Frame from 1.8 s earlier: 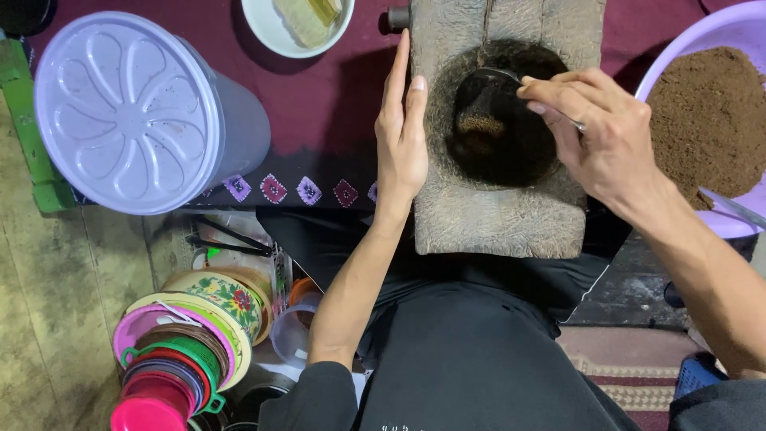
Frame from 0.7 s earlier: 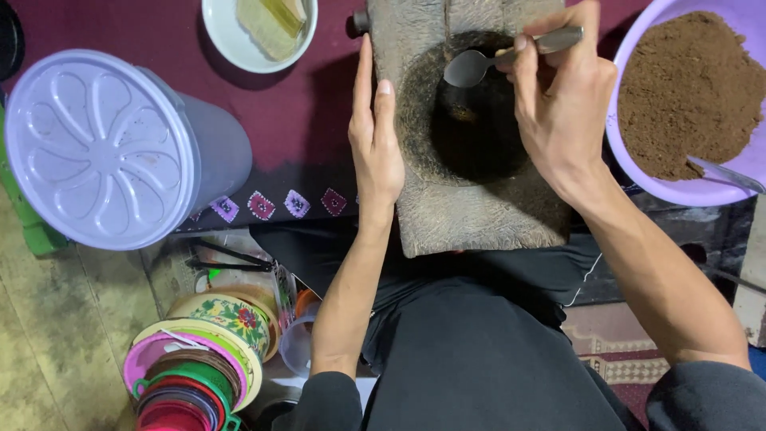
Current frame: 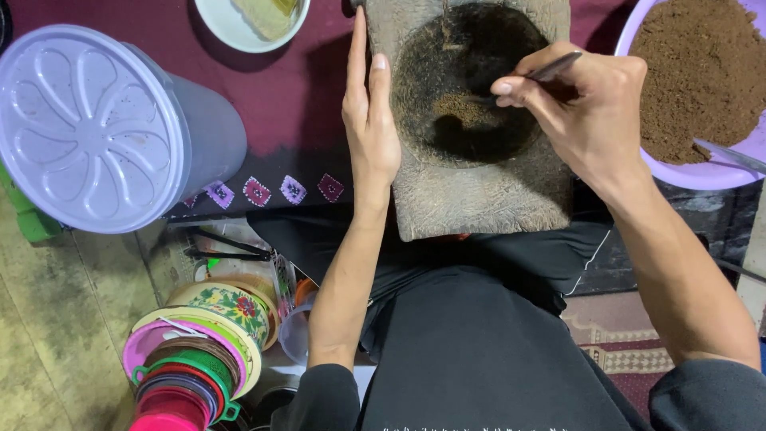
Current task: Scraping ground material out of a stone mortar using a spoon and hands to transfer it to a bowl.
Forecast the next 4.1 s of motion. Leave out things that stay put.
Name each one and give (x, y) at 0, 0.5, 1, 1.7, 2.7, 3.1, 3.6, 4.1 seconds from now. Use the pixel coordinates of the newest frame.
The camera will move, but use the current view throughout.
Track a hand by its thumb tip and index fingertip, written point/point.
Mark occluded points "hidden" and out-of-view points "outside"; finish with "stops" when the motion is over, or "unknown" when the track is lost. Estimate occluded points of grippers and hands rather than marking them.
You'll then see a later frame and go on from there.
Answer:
dull gray metal spoon: (521, 84) (483, 93) (485, 86) (486, 82) (478, 89) (484, 83) (489, 81) (512, 65)
right hand: (496, 80)/(510, 72) (521, 110)/(485, 99) (518, 111)/(485, 93) (512, 107)/(486, 89) (500, 102)/(478, 92) (506, 99)/(480, 87) (505, 93)/(494, 83) (509, 68)/(510, 60)

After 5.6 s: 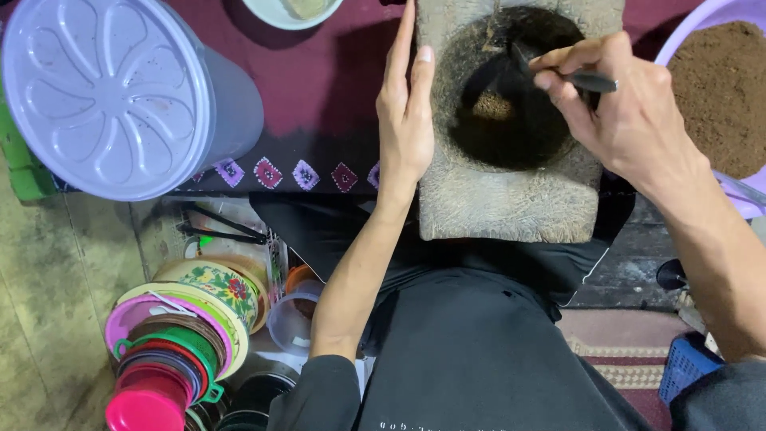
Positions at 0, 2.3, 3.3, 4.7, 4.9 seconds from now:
dull gray metal spoon: (555, 73) (593, 31) (594, 114) (518, 96) (514, 123)
left hand: (428, 59)/(412, 10) (424, 59)/(410, 11) (431, 58)/(416, 10) (438, 44)/(422, 3) (438, 49)/(423, 8)
right hand: (543, 78)/(579, 60) (603, 30)/(596, 46) (592, 116)/(592, 108) (493, 111)/(497, 112) (498, 123)/(504, 123)

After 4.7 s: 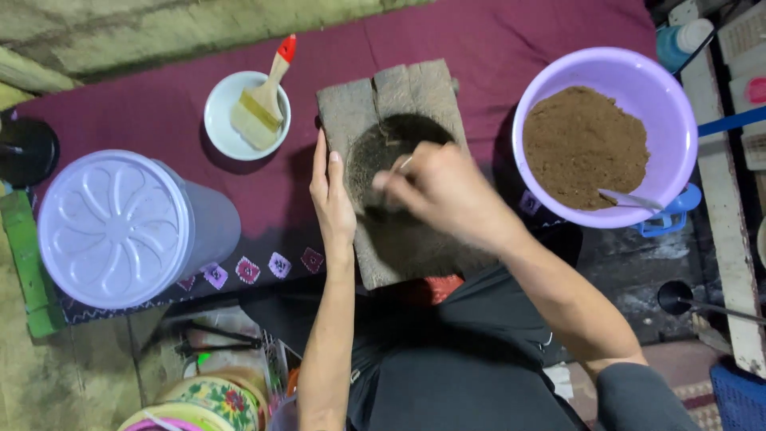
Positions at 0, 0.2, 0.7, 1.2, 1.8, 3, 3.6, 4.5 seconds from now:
dull gray metal spoon: (393, 177) (398, 195) (439, 159) (414, 216) stops
rectangular block mortar: (405, 174) (406, 181) (418, 171) (400, 176) (403, 192) (395, 185) (406, 181) (406, 181)
left hand: (338, 155)/(325, 132) (339, 158)/(326, 135) (327, 259)/(342, 202) (362, 310)/(336, 252) (304, 322)/(326, 255) (284, 139)/(294, 121) (564, 265)/(551, 235) (536, 228)/(524, 211)
right hand: (387, 189)/(395, 188) (395, 196)/(403, 194) (450, 159)/(443, 146) (442, 71)/(417, 45) (491, 98)/(432, 87) (518, 230)/(510, 186) (639, 217)/(663, 213) (627, 213)/(627, 201)

